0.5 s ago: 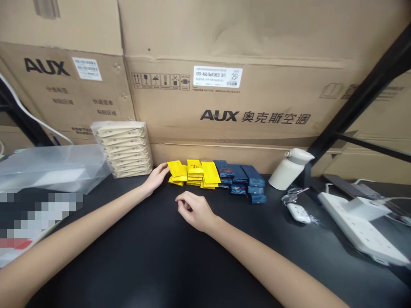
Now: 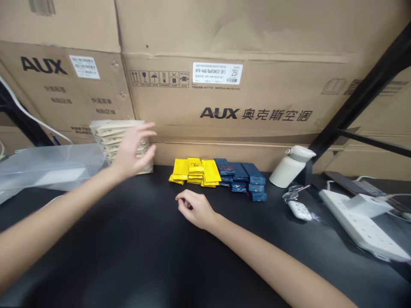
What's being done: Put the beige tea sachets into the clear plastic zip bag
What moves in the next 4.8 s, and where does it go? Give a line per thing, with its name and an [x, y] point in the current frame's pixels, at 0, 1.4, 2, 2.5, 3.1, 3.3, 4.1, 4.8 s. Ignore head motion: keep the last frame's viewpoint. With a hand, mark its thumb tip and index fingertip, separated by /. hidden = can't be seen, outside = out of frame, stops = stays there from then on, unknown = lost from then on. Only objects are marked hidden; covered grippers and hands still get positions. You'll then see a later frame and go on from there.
clear plastic sachet package: [120, 146] [159, 184] [174, 196] [170, 199] [169, 201] [171, 204] [181, 218] [178, 217]
bunch of beige tea sachets: hidden hidden [202, 197] [201, 199] [200, 203] [202, 206] [212, 219] [218, 215]
bunch of beige tea sachets: hidden hidden [174, 197] [171, 199] [168, 201] [170, 204] [177, 218] [175, 217]
bunch of beige tea sachets: hidden hidden [145, 197] [142, 199] [140, 200] [140, 202] [143, 219] [141, 217]
left hand: [156, 145]/[155, 134] [150, 198]/[165, 179] [147, 192]/[155, 188] [146, 193]/[154, 189] [142, 194]/[154, 189] [144, 198]/[154, 192] [149, 199]/[148, 174] [147, 198]/[150, 178]
right hand: [181, 202]/[176, 203] [170, 206]/[181, 180] [211, 195]/[201, 188] [215, 192]/[208, 200] [209, 192]/[210, 203] [206, 203]/[201, 201] [195, 218]/[198, 202] [203, 216]/[202, 192]

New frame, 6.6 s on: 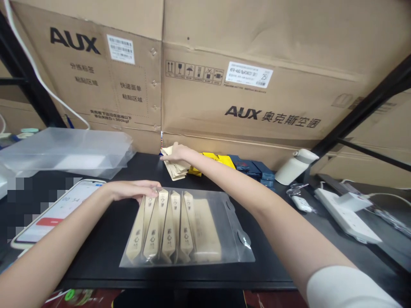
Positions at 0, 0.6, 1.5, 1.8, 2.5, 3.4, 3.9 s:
clear plastic sachet package: [187, 227] [188, 226] [187, 225] [186, 206] [197, 207] stops
bunch of beige tea sachets: [175, 163] [182, 160] [184, 160] [184, 166] stops
bunch of beige tea sachets: [187, 226] [188, 226] [187, 225] [187, 205] [197, 207] [190, 208] [189, 207]
bunch of beige tea sachets: [149, 226] [149, 225] [149, 224] [153, 205] [160, 207] stops
beige tea sachet: hidden hidden hidden [177, 158] [158, 162] stops
left hand: [161, 195]/[160, 197] [160, 195]/[161, 196] [161, 193]/[161, 196] [162, 178]/[165, 181] [169, 176]/[170, 172] [166, 175]/[168, 169] [173, 183]/[170, 166]
right hand: [160, 161]/[173, 148] [173, 168]/[173, 153] [172, 164]/[170, 161] [182, 158]/[180, 154] [231, 220]/[219, 206] [202, 203]/[201, 189] [175, 215]/[173, 181]

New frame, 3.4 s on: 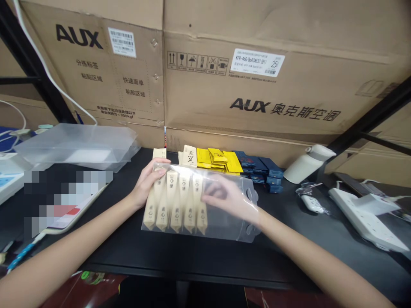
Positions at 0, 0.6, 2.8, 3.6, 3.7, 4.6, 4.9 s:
clear plastic sachet package: [199, 203] [199, 204] [183, 220] stops
bunch of beige tea sachets: [189, 203] [188, 202] [151, 153] [150, 155] [150, 153] [156, 156] [159, 156]
bunch of beige tea sachets: [159, 200] [158, 201] [148, 209] stops
beige tea sachet: [159, 154] [159, 154] [159, 154] [160, 167] [159, 165] [191, 152] [193, 152]
left hand: [166, 169]/[169, 164] [172, 178]/[170, 161] [144, 152]/[148, 154] [144, 154]/[146, 148] [143, 154]/[146, 148] [147, 155]/[151, 152] [151, 157]/[155, 152]
right hand: [201, 199]/[201, 185] [174, 209]/[173, 175] [163, 156]/[160, 146] [163, 164]/[162, 150] [164, 165]/[164, 152] [190, 165]/[188, 151] [217, 175]/[214, 163]

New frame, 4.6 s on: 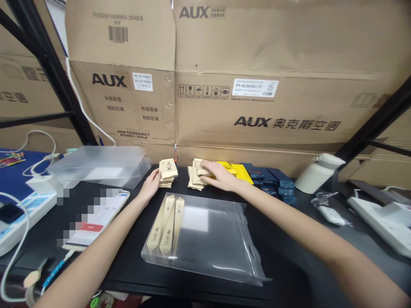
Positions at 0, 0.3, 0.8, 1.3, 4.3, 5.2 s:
clear plastic sachet package: [201, 235] [201, 235] [201, 235] [200, 230] [220, 236] [224, 235]
bunch of beige tea sachets: [168, 172] [171, 172] [185, 171] stops
bunch of beige tea sachets: [166, 224] [166, 224] [166, 224] [166, 225] [250, 185] [190, 169]
left hand: [160, 172]/[163, 168] [164, 173]/[166, 169] [180, 168]/[180, 169] [178, 194]/[178, 192] [193, 203]/[195, 198] [187, 181]/[181, 163]
right hand: [201, 179]/[198, 166] [229, 189]/[225, 177] [262, 202]/[260, 201] [256, 220]/[243, 209] [242, 176]/[232, 170] [208, 171]/[212, 148]

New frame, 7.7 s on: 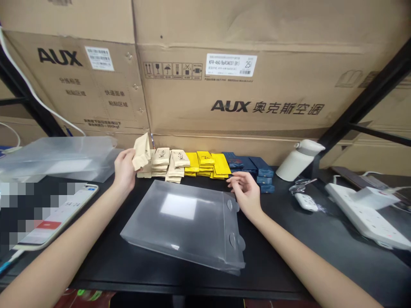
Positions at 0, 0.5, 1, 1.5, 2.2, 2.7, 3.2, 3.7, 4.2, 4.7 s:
clear plastic sachet package: [186, 224] [186, 224] [186, 224] [187, 225] [184, 217] [184, 214] [184, 213] [196, 215] [205, 214] [207, 212]
beige tea sachet with calligraphy: [142, 151] [196, 211] [219, 184] [255, 214] [237, 218] [228, 218] [220, 217] [211, 206] [217, 210] [222, 208]
left hand: [138, 150]/[137, 151] [195, 197]/[201, 196] [185, 180]/[190, 180] [178, 187]/[175, 183] [174, 181]/[167, 184] [173, 179]/[165, 184] [173, 179]/[167, 184] [178, 176]/[177, 179] [169, 188]/[179, 179] [168, 188]/[180, 179]
right hand: [231, 178]/[233, 176] [217, 201]/[212, 186] [234, 176]/[233, 175] [236, 193]/[238, 191] [245, 203]/[238, 199] [240, 206]/[232, 209] [235, 206]/[226, 204] [228, 196]/[218, 190] [225, 192]/[219, 187] [227, 187]/[223, 184]

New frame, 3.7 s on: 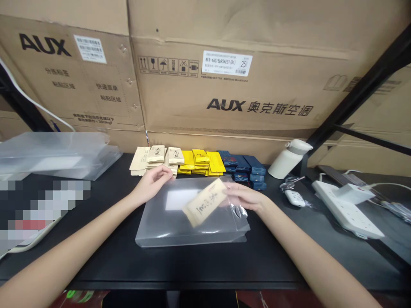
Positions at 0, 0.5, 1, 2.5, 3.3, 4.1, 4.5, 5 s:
clear plastic sachet package: [191, 211] [201, 210] [202, 208] [205, 210] [206, 215] [208, 219] stops
beige tea sachet with calligraphy: [206, 203] [212, 207] [217, 205] [219, 206] [195, 215] [184, 210] [185, 222] [185, 214]
left hand: [173, 174]/[172, 177] [164, 185]/[174, 176] [163, 186]/[175, 177] [170, 183]/[179, 181] [175, 183]/[179, 186] [174, 189]/[183, 189] [176, 189]/[183, 190] [178, 188]/[182, 189]
right hand: [222, 193]/[212, 187] [219, 189]/[214, 185] [221, 184]/[218, 182] [219, 188]/[216, 183] [207, 207]/[209, 203] [208, 205]/[204, 205] [204, 207]/[203, 206] [204, 206]/[206, 204]

